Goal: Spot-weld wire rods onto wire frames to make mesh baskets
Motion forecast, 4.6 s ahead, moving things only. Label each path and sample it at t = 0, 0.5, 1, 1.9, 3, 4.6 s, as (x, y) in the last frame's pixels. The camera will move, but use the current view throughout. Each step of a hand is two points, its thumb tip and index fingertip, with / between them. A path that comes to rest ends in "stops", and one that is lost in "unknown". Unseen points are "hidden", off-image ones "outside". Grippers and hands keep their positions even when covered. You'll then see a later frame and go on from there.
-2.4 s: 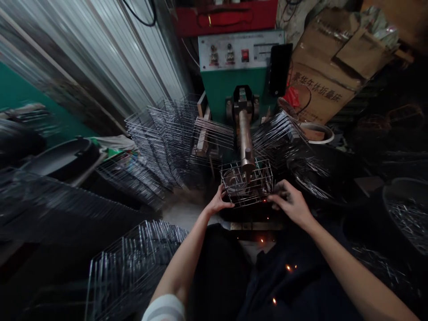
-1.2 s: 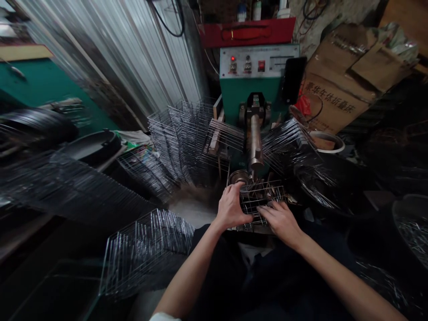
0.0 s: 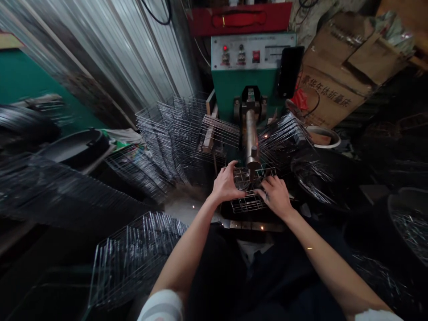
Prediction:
wire mesh basket: (253, 189) (252, 184) (252, 190) (260, 207) (250, 191) (259, 214)
left hand: (245, 192)/(238, 162) (240, 193)/(228, 156) (232, 211)/(225, 185) (249, 218)/(241, 177) (248, 192)/(236, 157) (234, 233)/(230, 199)
right hand: (258, 187)/(262, 188) (269, 184)/(264, 184) (281, 206)/(278, 205) (264, 217)/(256, 210) (258, 188)/(261, 189) (362, 273)/(369, 276)

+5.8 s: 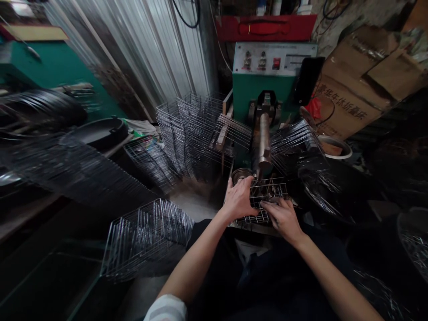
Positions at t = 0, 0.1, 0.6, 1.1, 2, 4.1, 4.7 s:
wire mesh basket: (264, 200) (264, 198) (260, 193) (255, 185) (260, 182) hidden hidden
wire basket frame with cross wires: hidden hidden hidden hidden hidden (269, 263) (266, 249)
left hand: (258, 210)/(255, 178) (258, 207)/(255, 176) (258, 199)/(254, 169) (255, 185)/(251, 157) (242, 158)/(241, 150) (163, 183)/(152, 183) (218, 135)/(218, 134)
right hand: (268, 210)/(259, 203) (268, 206)/(260, 201) (266, 197)/(262, 192) (265, 183)/(266, 183) (279, 159)/(282, 161) (296, 226)/(294, 231) (324, 167)/(326, 165)

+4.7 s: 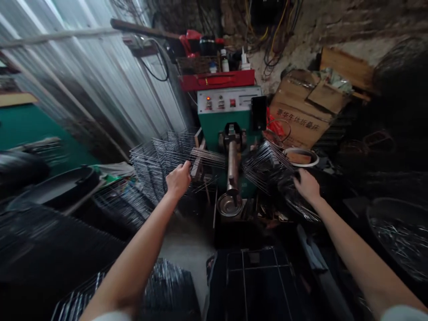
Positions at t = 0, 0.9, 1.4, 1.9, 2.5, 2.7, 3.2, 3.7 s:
wire basket frame with cross wires: (257, 284) (258, 299) (270, 320) (270, 314) (261, 300) (263, 303) (262, 304) outside
rectangular wire loop: hidden (270, 169) (297, 313) outside (265, 313) (267, 314) (266, 312) outside
left hand: (188, 170)/(190, 168) (205, 285)/(203, 268) (226, 288)/(231, 277) (233, 310)/(232, 281) (228, 299)/(225, 271) (227, 299)/(224, 272) (220, 306)/(221, 276) unknown
right hand: (292, 179)/(294, 176) (296, 171)/(288, 168) (340, 275)/(327, 254) (317, 315)/(305, 285) (297, 295)/(291, 276) (299, 296)/(292, 278) (308, 311)/(298, 287) outside/(287, 247)

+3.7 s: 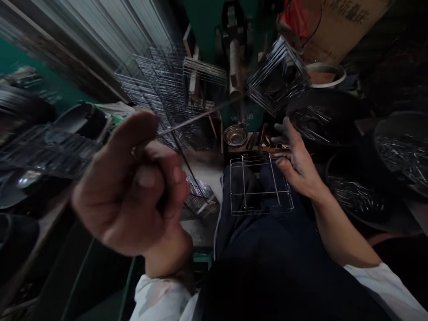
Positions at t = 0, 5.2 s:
right hand: (278, 164)/(285, 123) (312, 122)/(312, 122)

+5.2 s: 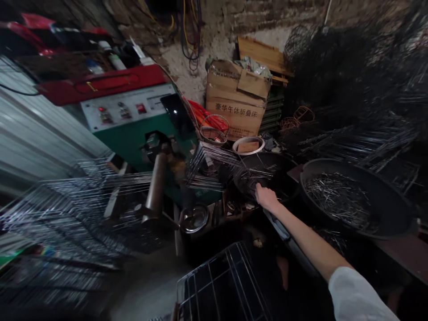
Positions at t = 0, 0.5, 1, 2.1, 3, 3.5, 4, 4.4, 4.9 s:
wire basket frame with cross wires: hidden outside outside (231, 313) (231, 316) (233, 313) (235, 309) outside outside
rectangular wire loop: (253, 169) (283, 202) outside (234, 318) (235, 320) (236, 318) (237, 312) outside hidden
right hand: (256, 191)/(257, 189) (363, 235)/(356, 248) outside/(257, 290) (261, 296)/(258, 271) (259, 290)/(254, 272) (265, 296)/(259, 279) (269, 302)/(260, 275) outside/(267, 290) outside

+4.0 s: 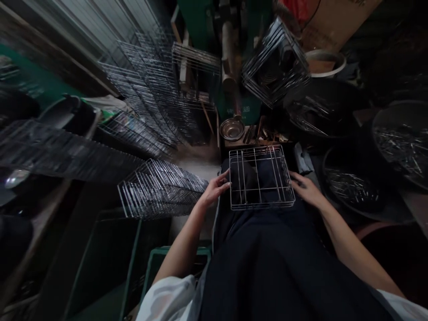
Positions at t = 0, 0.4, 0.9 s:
wire basket frame with cross wires: (259, 177) (259, 183) (268, 191)
right hand: (288, 180)/(284, 170) (292, 192)/(288, 176) (294, 204)/(290, 182)

